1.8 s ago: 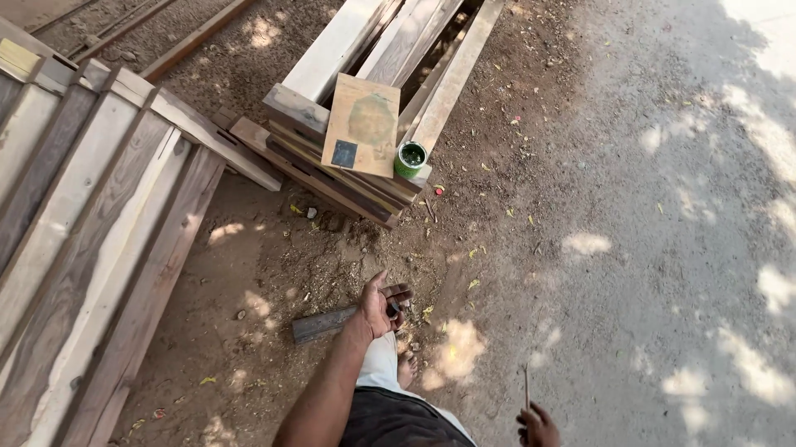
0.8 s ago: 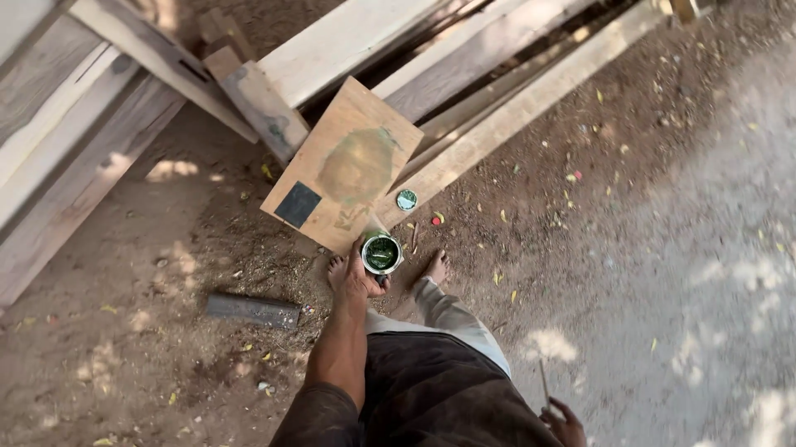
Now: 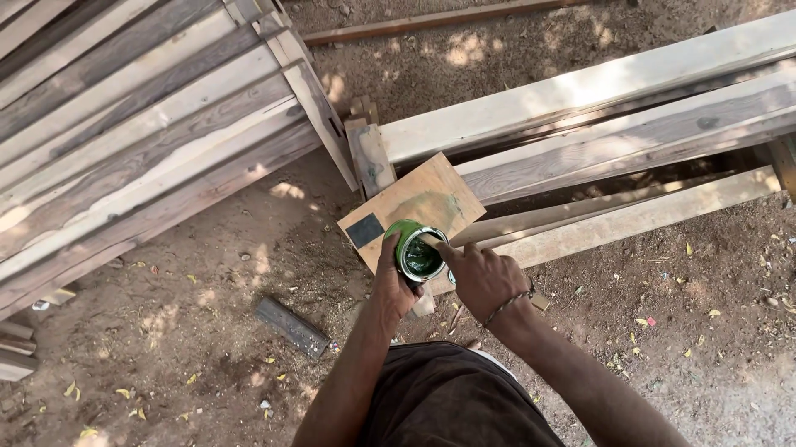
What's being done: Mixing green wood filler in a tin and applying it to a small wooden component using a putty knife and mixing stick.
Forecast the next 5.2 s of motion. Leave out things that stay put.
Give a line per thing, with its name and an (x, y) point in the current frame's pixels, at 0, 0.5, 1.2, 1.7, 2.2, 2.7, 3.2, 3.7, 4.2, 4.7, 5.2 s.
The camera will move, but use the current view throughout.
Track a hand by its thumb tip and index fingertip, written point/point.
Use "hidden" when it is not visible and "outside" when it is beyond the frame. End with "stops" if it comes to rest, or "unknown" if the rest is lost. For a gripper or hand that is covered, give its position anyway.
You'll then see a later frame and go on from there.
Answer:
green tin of wood filler: (417, 250) (371, 196) (419, 177) (478, 184) (516, 189) (515, 190) (515, 197) (519, 197) (518, 203) (514, 209) (506, 193)
flat wooden mixing stick: (488, 271) (464, 262) (480, 266) (484, 281) (484, 276) (487, 276) (487, 276) (497, 273) (498, 272) (507, 269) (511, 274)
left hand: (392, 232)/(419, 244) (377, 209)/(404, 220) (388, 209)/(413, 223) (403, 212)/(424, 225) (399, 214)/(426, 226) (401, 212)/(428, 225) (400, 208)/(424, 218) (402, 204)/(427, 214) (411, 203)/(432, 209) (408, 207)/(423, 209) (414, 208)/(438, 210)
right hand: (468, 259)/(441, 241) (451, 259)/(426, 237) (449, 240)/(432, 218) (452, 272)/(433, 243) (447, 257)/(439, 233) (449, 270)/(428, 242) (450, 253)/(448, 222) (471, 267)/(434, 242) (460, 247)/(460, 218) (478, 255)/(453, 237) (469, 251)/(474, 221)

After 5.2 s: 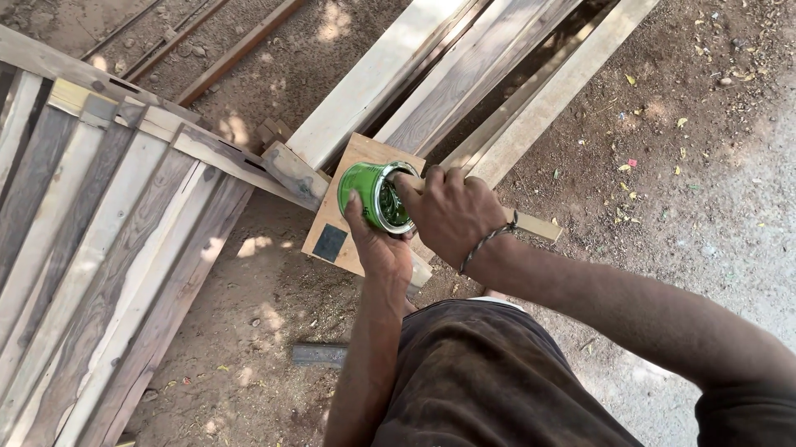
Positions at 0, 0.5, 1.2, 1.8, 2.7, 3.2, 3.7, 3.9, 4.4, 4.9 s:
green tin of wood filler: (377, 197) (381, 204) (375, 200) (369, 201) (372, 201) (371, 200) (359, 196) (344, 189) (306, 196) (305, 227)
flat wooden mixing stick: (474, 204) (481, 199) (472, 222) (495, 218) (477, 216) (472, 219) (434, 226) (414, 221) (398, 199) (406, 217)
left hand: (351, 201)/(376, 185) (355, 209)/(365, 188) (338, 215)/(362, 185) (333, 215)/(360, 185) (343, 216)/(362, 187) (339, 214)/(365, 185) (324, 210)/(348, 177) (307, 208)/(336, 178) (272, 210)/(302, 189) (277, 234)/(296, 226)
right hand: (425, 208)/(412, 178) (437, 197)/(420, 188) (427, 222)/(396, 209) (464, 223)/(427, 213) (426, 209)/(403, 197) (425, 208)/(399, 197) (408, 226)/(392, 216) (405, 216)/(391, 208) (392, 194)/(377, 182) (401, 211)/(392, 207)

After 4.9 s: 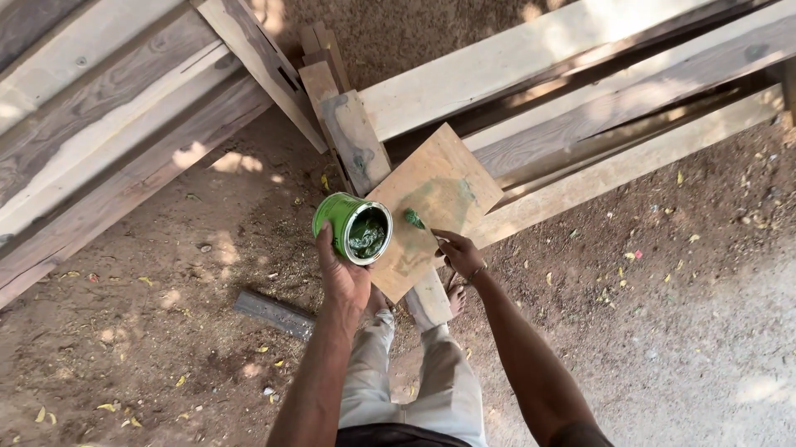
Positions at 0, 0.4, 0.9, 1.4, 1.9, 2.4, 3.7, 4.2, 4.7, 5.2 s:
green tin of wood filler: (354, 228) (351, 234) (351, 228) (367, 233) (395, 240) (410, 248) (427, 243) (426, 238) (425, 240) (437, 243)
flat wooden mixing stick: (444, 248) (448, 241) (457, 256) (460, 296) (495, 325) (511, 342) (534, 349) (526, 343) (517, 345) (543, 346)
left hand: (326, 229)/(341, 217) (323, 236)/(336, 219) (318, 233)/(342, 217) (332, 234)/(364, 215) (356, 242)/(392, 218) (369, 244)/(415, 229) (390, 246)/(429, 219) (378, 240)/(424, 214) (377, 242)/(423, 211) (395, 252)/(432, 213)
right hand: (442, 240)/(435, 230) (446, 244)/(444, 232) (457, 273)/(457, 262) (447, 280)/(420, 245) (468, 301)/(436, 267) (480, 320)/(452, 273) (497, 320)/(501, 263) (490, 337)/(480, 268) (471, 344)/(465, 277) (511, 324)/(510, 266)

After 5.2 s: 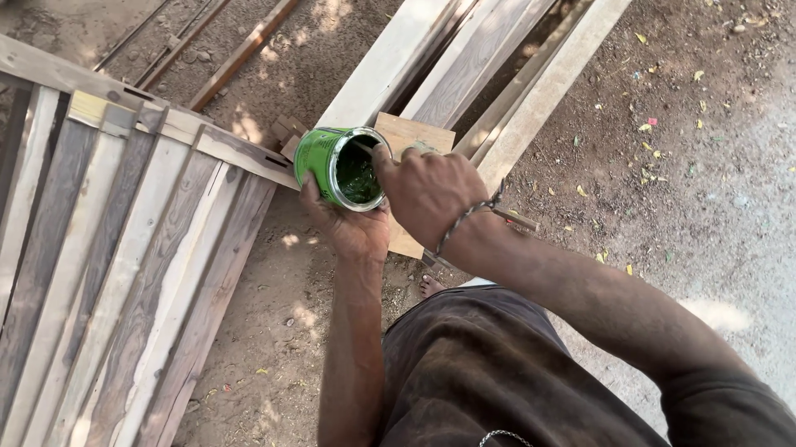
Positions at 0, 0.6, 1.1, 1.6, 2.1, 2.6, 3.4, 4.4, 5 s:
green tin of wood filler: (343, 169) (341, 171) (340, 174) (337, 179) (325, 188) (338, 179) (344, 185) (330, 197) (331, 199)
flat wooden mixing stick: (444, 185) (440, 187) (431, 192) (421, 206) (424, 215) (432, 205) (437, 212) (392, 272) (419, 241)
left hand: (306, 183)/(336, 155) (302, 187)/(338, 158) (299, 191)/(335, 162) (296, 197)/(330, 166) (285, 202)/(316, 168) (298, 198)/(326, 163) (308, 204)/(335, 171) (329, 231)/(294, 217) (295, 226)/(320, 186)
right hand: (405, 180)/(385, 146) (389, 186)/(364, 159) (391, 202)/(360, 170) (390, 223)/(353, 183) (389, 228)/(356, 193) (400, 206)/(362, 179) (398, 215)/(366, 200) (363, 245)/(344, 237) (403, 231)/(386, 214)

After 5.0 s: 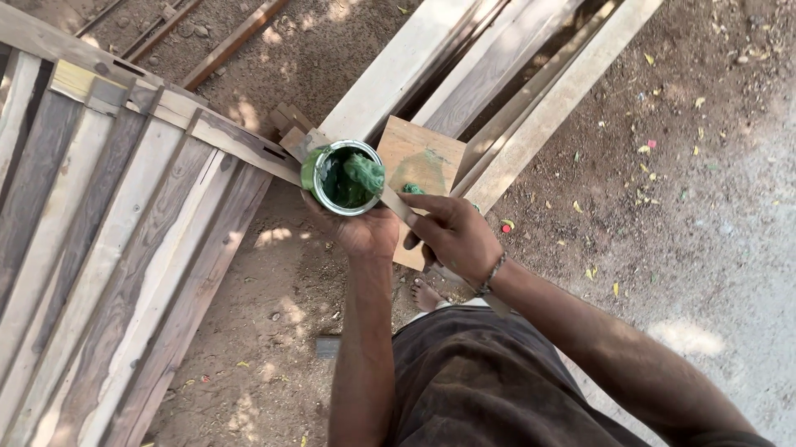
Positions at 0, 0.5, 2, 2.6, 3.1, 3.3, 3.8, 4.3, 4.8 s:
green tin of wood filler: (342, 178) (333, 205) (343, 218) (361, 219) (355, 196) (353, 163) (328, 148) (308, 141) (305, 138)
flat wooden mixing stick: (429, 232) (464, 187) (456, 168) (469, 175) (495, 175) (482, 146) (477, 114) (444, 116) (424, 113)
left hand: (302, 201)/(331, 163) (299, 223)/(325, 202) (311, 236)/(337, 209) (330, 243)/(354, 209) (325, 228)/(349, 181) (326, 200)/(352, 159) (287, 169)/(313, 127) (271, 161)/(289, 121) (265, 174)/(291, 120)
right hand: (415, 221)/(399, 201) (462, 188)/(454, 179) (443, 162)/(440, 160) (460, 170)/(468, 176) (484, 163)/(488, 167) (473, 138)/(476, 141) (473, 128)/(455, 115) (405, 126)/(367, 110) (384, 130)/(335, 101)

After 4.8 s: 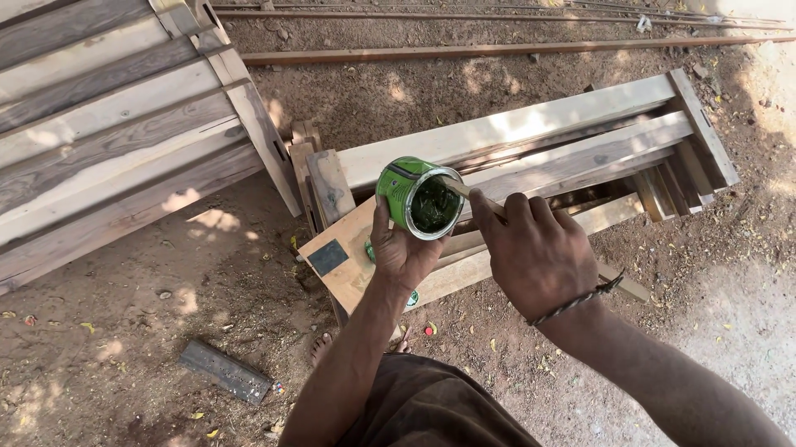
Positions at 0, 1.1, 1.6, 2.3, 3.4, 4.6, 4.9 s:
green tin of wood filler: (420, 197) (434, 197) (439, 204) (438, 201) (429, 207) (432, 222) (437, 228)
flat wooden mixing stick: (539, 236) (541, 254) (555, 250) (534, 266) (526, 292) (549, 304) (535, 297)
left hand: (379, 202)/(415, 180) (399, 201)/(436, 182) (398, 207)/(438, 186) (394, 197)/(445, 184) (397, 217)/(432, 190) (397, 228)/(430, 190) (396, 219)/(432, 192)
right hand: (503, 229)/(482, 193) (508, 242)/(493, 208) (519, 238)/(493, 196) (503, 252)/(484, 221) (504, 283)/(485, 241) (523, 277)/(511, 254) (506, 264)/(499, 255)

